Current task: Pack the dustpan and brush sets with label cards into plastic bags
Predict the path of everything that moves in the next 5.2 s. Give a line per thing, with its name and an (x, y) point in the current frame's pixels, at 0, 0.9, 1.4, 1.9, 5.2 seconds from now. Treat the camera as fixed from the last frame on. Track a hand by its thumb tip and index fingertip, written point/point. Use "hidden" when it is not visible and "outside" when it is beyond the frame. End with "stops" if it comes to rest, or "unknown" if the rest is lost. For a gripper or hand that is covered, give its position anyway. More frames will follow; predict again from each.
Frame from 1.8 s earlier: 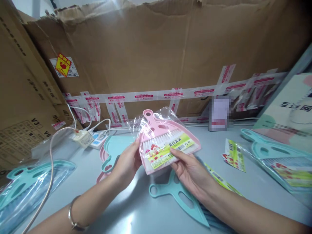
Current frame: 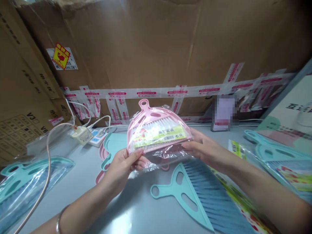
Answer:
bagged pink dustpan and brush set: (157, 134) (160, 131) (158, 130) (154, 131) outside
left hand: (145, 149)/(147, 159) (154, 172)/(141, 128) (140, 145)/(136, 146) (143, 145)/(134, 134) unknown
right hand: (182, 145)/(175, 128) (182, 133)/(184, 140) (181, 140)/(181, 137) (176, 140)/(177, 123) (232, 109)/(230, 105)

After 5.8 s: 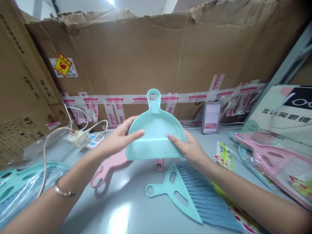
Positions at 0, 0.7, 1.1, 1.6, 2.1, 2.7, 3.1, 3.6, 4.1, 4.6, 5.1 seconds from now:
teal dustpan: (156, 135) (140, 153) (136, 148) (137, 165) (155, 164) (159, 168) (146, 160) (145, 159) (149, 155) (150, 160) (146, 147)
teal brush with blue bristles: (185, 192) (185, 193) (188, 181) (161, 154) (156, 161) (159, 166) (147, 157) (146, 156) (149, 153) (151, 160) (147, 147)
long green label card: (236, 209) (236, 209) (236, 209) (236, 209) (236, 209) (236, 209) (236, 209) (217, 197) (153, 175) (153, 167) (147, 149)
left hand: (145, 130)/(144, 116) (133, 138)/(134, 133) (128, 134)/(128, 130) (143, 134)/(147, 136) (154, 145)/(155, 141) (156, 146)/(160, 145) (142, 140)/(144, 140) (140, 139)/(142, 139) (144, 141)/(144, 139) (153, 158)/(147, 144) (147, 145)/(140, 135)
right hand: (168, 135)/(165, 131) (172, 179)/(165, 170) (181, 158)/(179, 158) (168, 135)/(163, 133) (163, 140)/(164, 139) (157, 142)/(158, 151) (209, 172)/(201, 162) (204, 175)/(207, 171) (163, 158)/(168, 157) (165, 152)/(169, 151) (171, 146)/(175, 144)

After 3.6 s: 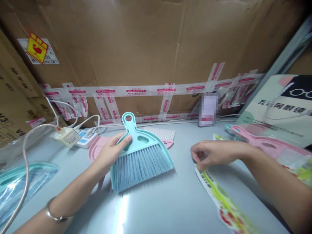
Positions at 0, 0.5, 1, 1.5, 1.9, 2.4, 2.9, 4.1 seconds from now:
teal dustpan: (140, 157) (143, 152) (146, 157) (140, 144) (152, 150) (155, 151) (172, 135) (157, 161)
teal brush with blue bristles: (140, 155) (143, 151) (146, 159) (141, 146) (151, 153) (154, 153) (172, 136) (158, 162)
long green label card: (222, 200) (146, 186) (148, 170) (140, 150) (148, 162) (152, 159) (171, 139) (157, 164)
clear plastic bag: (19, 151) (19, 151) (19, 151) (19, 151) (19, 151) (16, 151) (101, 107) (123, 133)
left hand: (134, 136)/(136, 135) (139, 137)/(139, 135) (149, 156)/(142, 140) (141, 142)/(134, 131) (148, 150)/(139, 134) (12, 145)/(6, 152) (88, 133)/(99, 133) (107, 137)/(108, 140)
right hand: (201, 170)/(204, 165) (159, 156)/(164, 154) (162, 148)/(166, 147) (168, 142)/(172, 139) (162, 146)/(158, 140) (162, 146)/(161, 141) (176, 133)/(175, 125) (163, 149)/(160, 145)

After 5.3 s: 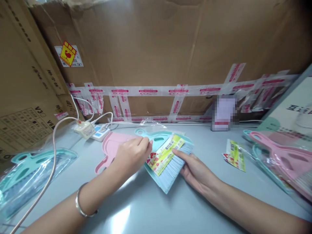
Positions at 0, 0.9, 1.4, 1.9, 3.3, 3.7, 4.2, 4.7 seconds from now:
teal dustpan: (166, 156) (162, 161) (160, 165) (166, 146) (164, 138) (161, 139) (160, 137) (160, 131)
teal brush with blue bristles: (167, 157) (163, 162) (162, 166) (167, 148) (164, 139) (161, 140) (160, 137) (160, 132)
long green label card: (165, 155) (162, 162) (161, 169) (171, 150) (164, 144) (159, 141) (158, 138) (158, 133)
clear plastic bag: (152, 135) (151, 139) (154, 143) (160, 128) (157, 125) (158, 129) stops
left hand: (149, 143)/(144, 150) (152, 149)/(153, 151) (158, 150)/(159, 153) (159, 154)/(166, 151) (155, 146)/(151, 135) (151, 142)/(151, 138) (147, 139)/(147, 140) (152, 151)/(151, 133)
right hand: (171, 149)/(169, 146) (167, 155)/(166, 151) (164, 159)/(161, 151) (172, 147)/(171, 141) (183, 134)/(183, 138) (181, 148)/(171, 138) (178, 151)/(171, 142) (178, 139)/(179, 144)

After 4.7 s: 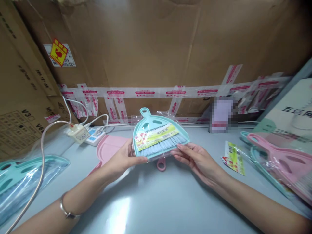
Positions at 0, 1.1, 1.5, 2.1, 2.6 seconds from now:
teal dustpan: (158, 135) (162, 128) (164, 129) (162, 129) (159, 131)
teal brush with blue bristles: (158, 136) (162, 128) (164, 129) (162, 130) (159, 133)
long green label card: (156, 137) (159, 131) (164, 134) (161, 138) (158, 143)
clear plastic bag: (157, 133) (161, 132) (163, 130) (162, 130) (159, 133)
left hand: (149, 157)/(148, 137) (145, 145)/(142, 150) (151, 164)/(143, 130) (144, 147)/(137, 137) (145, 148)/(143, 139)
right hand: (176, 144)/(177, 149) (182, 155)/(182, 142) (186, 139)/(189, 147) (183, 142)/(185, 125) (179, 142)/(177, 133)

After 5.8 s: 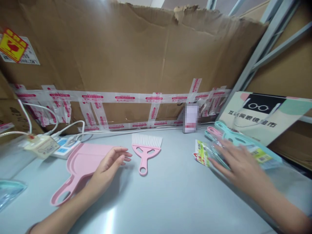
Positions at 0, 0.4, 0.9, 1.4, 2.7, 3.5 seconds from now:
pink dustpan: (88, 161) (88, 161) (91, 157) (99, 143) (111, 129) (134, 155)
pink brush with white bristles: (146, 150) (146, 150) (143, 167) (143, 167) (141, 167) (149, 163)
short green label card: (202, 153) (193, 155) (183, 161) (191, 163) stops
left hand: (125, 155)/(128, 152) (142, 190)/(148, 174) (113, 174)/(106, 170) (73, 148)/(80, 144) (98, 134)/(97, 133) (123, 152)/(129, 149)
right hand: (208, 162)/(205, 151) (196, 171)/(188, 166) (172, 168)/(177, 169) (162, 150)/(160, 148) (150, 175)/(147, 172) (166, 152)/(161, 152)

